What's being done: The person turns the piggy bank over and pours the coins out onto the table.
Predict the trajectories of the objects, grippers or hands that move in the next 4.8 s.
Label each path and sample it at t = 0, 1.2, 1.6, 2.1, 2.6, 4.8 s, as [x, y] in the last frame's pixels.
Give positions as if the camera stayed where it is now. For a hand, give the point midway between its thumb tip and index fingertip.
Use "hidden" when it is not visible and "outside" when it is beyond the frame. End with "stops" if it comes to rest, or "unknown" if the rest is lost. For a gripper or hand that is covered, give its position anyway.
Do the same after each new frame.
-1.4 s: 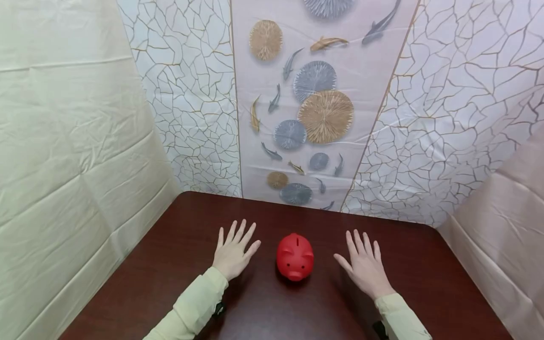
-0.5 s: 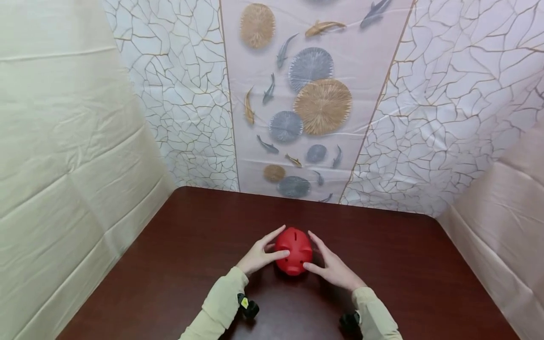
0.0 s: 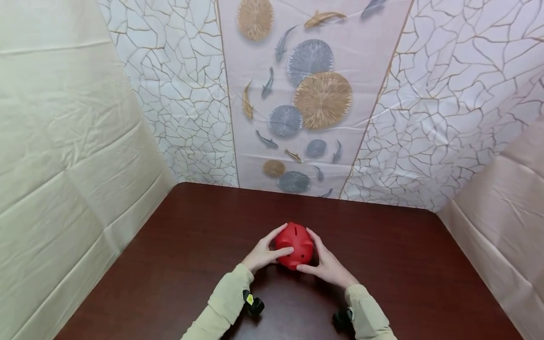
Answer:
red piggy bank: [293, 246] [301, 237] [298, 244] [295, 249] [294, 236] hidden
left hand: [294, 234] [293, 222] [291, 221] [301, 231] [289, 222] unknown
right hand: [306, 245] [308, 236] [303, 244] [298, 250] [309, 234] [309, 231]

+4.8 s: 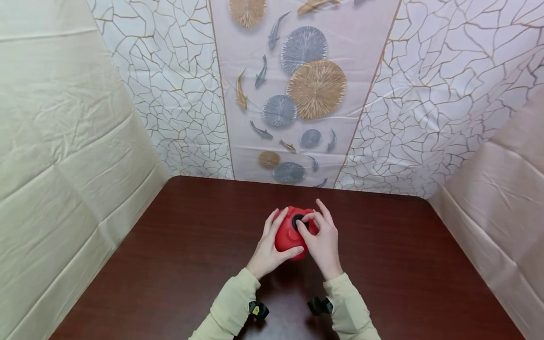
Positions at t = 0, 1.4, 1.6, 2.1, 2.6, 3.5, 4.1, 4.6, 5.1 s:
red piggy bank: hidden [292, 237] [292, 236] [292, 238] [292, 239] [283, 232] [284, 224] [284, 229] [287, 229]
black round stopper: [298, 222] [298, 226] [300, 226] [298, 226] [302, 225] [320, 233] [331, 245] [339, 262] [342, 265]
right hand: [305, 221] [304, 225] [305, 226] [305, 225] [308, 222] [329, 230] [339, 243] [346, 259] [349, 263]

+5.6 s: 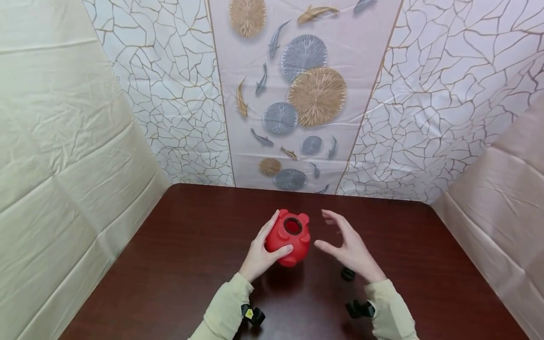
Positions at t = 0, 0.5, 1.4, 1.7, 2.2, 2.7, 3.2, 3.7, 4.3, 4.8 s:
red piggy bank: [288, 237] [291, 244] [299, 224] [297, 225] [288, 223] [292, 237] [289, 240] [289, 245] [290, 258] [290, 243]
left hand: [290, 228] [294, 235] [294, 228] [293, 226] [287, 225] [294, 237] [288, 233] [286, 231] [290, 243] [289, 235]
right hand: [323, 227] [299, 239] [319, 220] [316, 221] [314, 223] [304, 237] [301, 237] [300, 242] [303, 249] [304, 238]

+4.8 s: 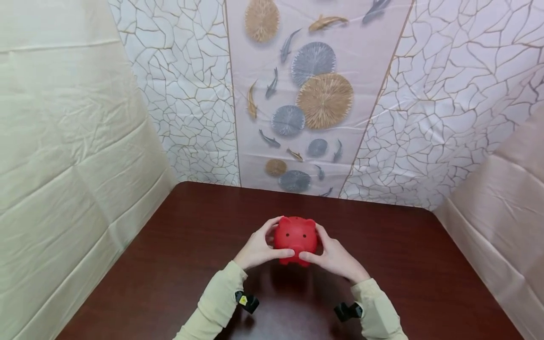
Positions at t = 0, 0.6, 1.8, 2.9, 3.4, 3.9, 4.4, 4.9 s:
red piggy bank: [295, 240] [298, 231] [297, 227] [295, 250] [297, 239] [296, 234] [297, 228] [299, 226]

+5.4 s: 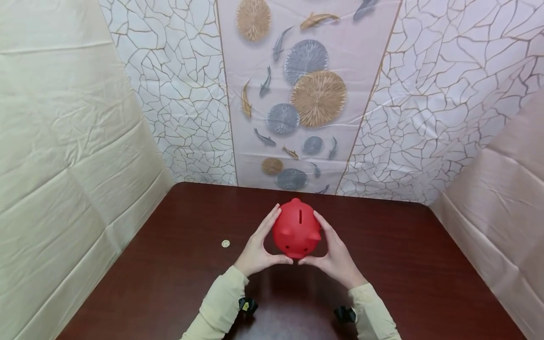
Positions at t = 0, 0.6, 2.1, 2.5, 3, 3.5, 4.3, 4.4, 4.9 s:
red piggy bank: [297, 230] [294, 241] [294, 238] [295, 227] [297, 222] [295, 225] [295, 241] [295, 242] [294, 253]
right hand: [310, 235] [307, 238] [307, 239] [311, 232] [315, 228] [312, 231] [310, 237] [309, 238] [311, 247]

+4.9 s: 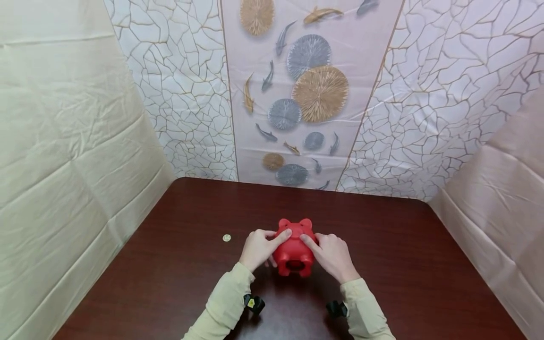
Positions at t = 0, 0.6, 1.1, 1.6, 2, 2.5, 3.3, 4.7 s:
red piggy bank: [295, 247] [299, 237] [301, 212] [302, 213] [303, 216] [297, 222] [299, 247] [304, 216]
left hand: [294, 234] [297, 229] [299, 219] [298, 223] stops
right hand: [312, 242] [313, 235] [317, 220] [320, 221] [320, 223] [312, 226] [314, 240] [319, 224]

